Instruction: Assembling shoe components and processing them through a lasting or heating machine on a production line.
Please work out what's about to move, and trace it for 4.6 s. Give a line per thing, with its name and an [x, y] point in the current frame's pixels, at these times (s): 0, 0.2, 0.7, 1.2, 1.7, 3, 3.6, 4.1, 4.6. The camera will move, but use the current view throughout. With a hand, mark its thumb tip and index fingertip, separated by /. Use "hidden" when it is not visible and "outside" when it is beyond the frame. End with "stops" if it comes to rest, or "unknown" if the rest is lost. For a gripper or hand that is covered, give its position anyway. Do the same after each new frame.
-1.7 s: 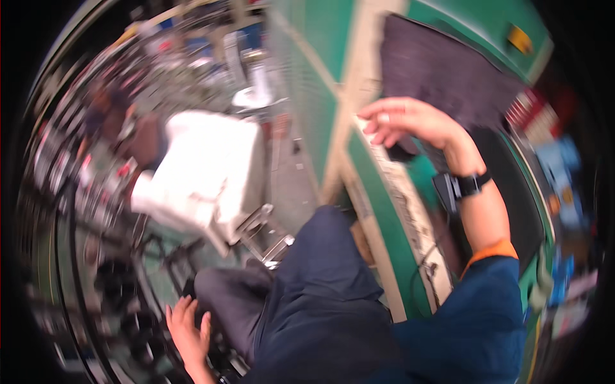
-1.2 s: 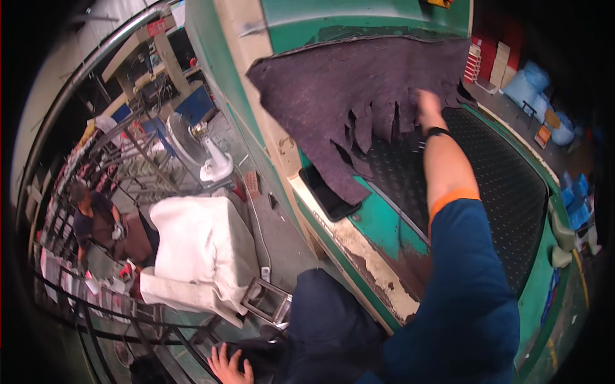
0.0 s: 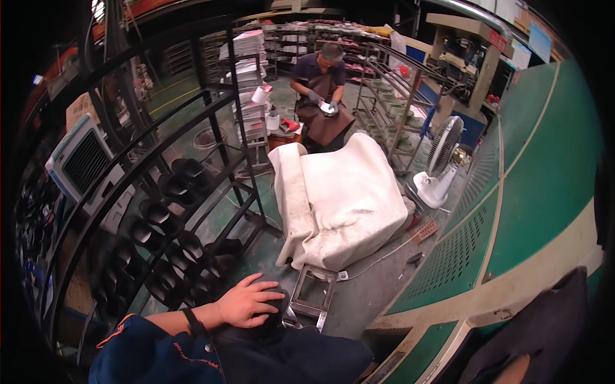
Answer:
black slip-on shoe: hidden hidden outside hidden [271, 372] [261, 343] [259, 337] stops
right hand: [465, 267]/[473, 252] [496, 287]/[506, 270] unknown

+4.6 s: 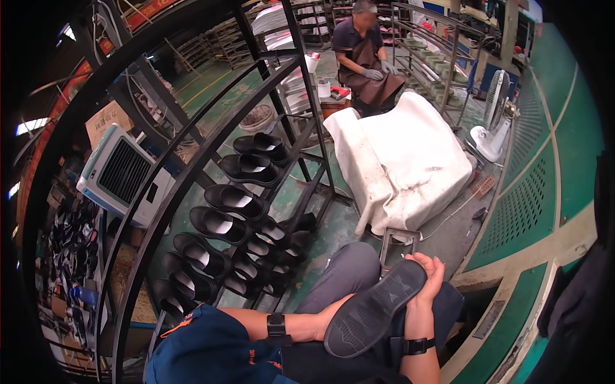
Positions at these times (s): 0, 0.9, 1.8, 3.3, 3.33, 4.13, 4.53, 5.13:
black slip-on shoe: [375, 309] [315, 236] [197, 353] hidden hidden hidden hidden hidden
left hand: [361, 300]/[378, 315] [258, 293]/[339, 252] [226, 339]/[205, 337] [248, 264]/[240, 259] [258, 262]/[251, 258] [356, 270]/[356, 264] [362, 270]/[364, 265] [372, 251]/[370, 243]
right hand: [438, 258]/[417, 255] [438, 273]/[400, 271] [374, 274]/[364, 265] [421, 235]/[410, 228] [429, 231]/[419, 223] unknown

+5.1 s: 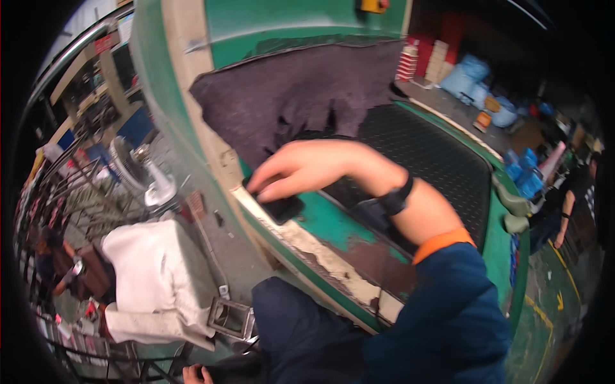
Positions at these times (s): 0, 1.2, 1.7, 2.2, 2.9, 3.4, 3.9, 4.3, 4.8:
right hand: [267, 200]/[255, 192] [248, 285]/[241, 279] [225, 276]/[213, 273] [226, 261]/[215, 272] [235, 295]/[224, 294] [240, 298]/[230, 296] [239, 300]/[228, 299] [238, 302]/[227, 302] [234, 297]/[222, 295]

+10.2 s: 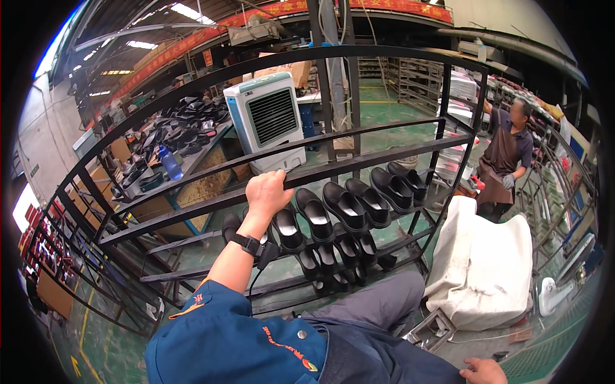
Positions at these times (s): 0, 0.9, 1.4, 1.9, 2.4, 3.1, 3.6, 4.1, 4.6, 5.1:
left hand: [291, 189]/[280, 181] [289, 190]/[278, 182] [288, 190]/[278, 182] [289, 189]/[278, 181] [288, 188]/[277, 181] [289, 190]/[287, 155] [296, 185]/[286, 163] [296, 185]/[283, 175] stops

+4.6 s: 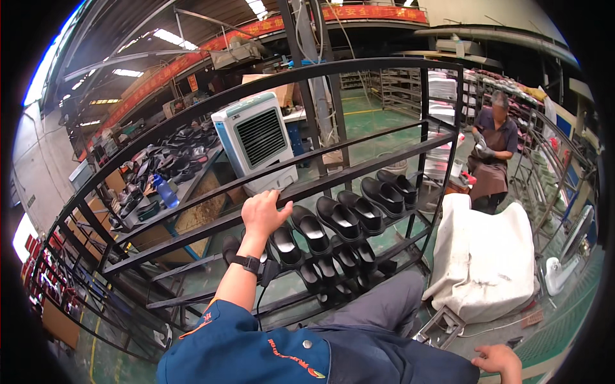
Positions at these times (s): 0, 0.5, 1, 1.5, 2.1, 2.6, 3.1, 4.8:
left hand: [290, 203]/[276, 195] [288, 203]/[274, 196] [288, 204]/[275, 196] [287, 203]/[274, 195] [285, 202]/[274, 193] [279, 201]/[269, 192] [277, 198]/[267, 190] [288, 201]/[277, 188]

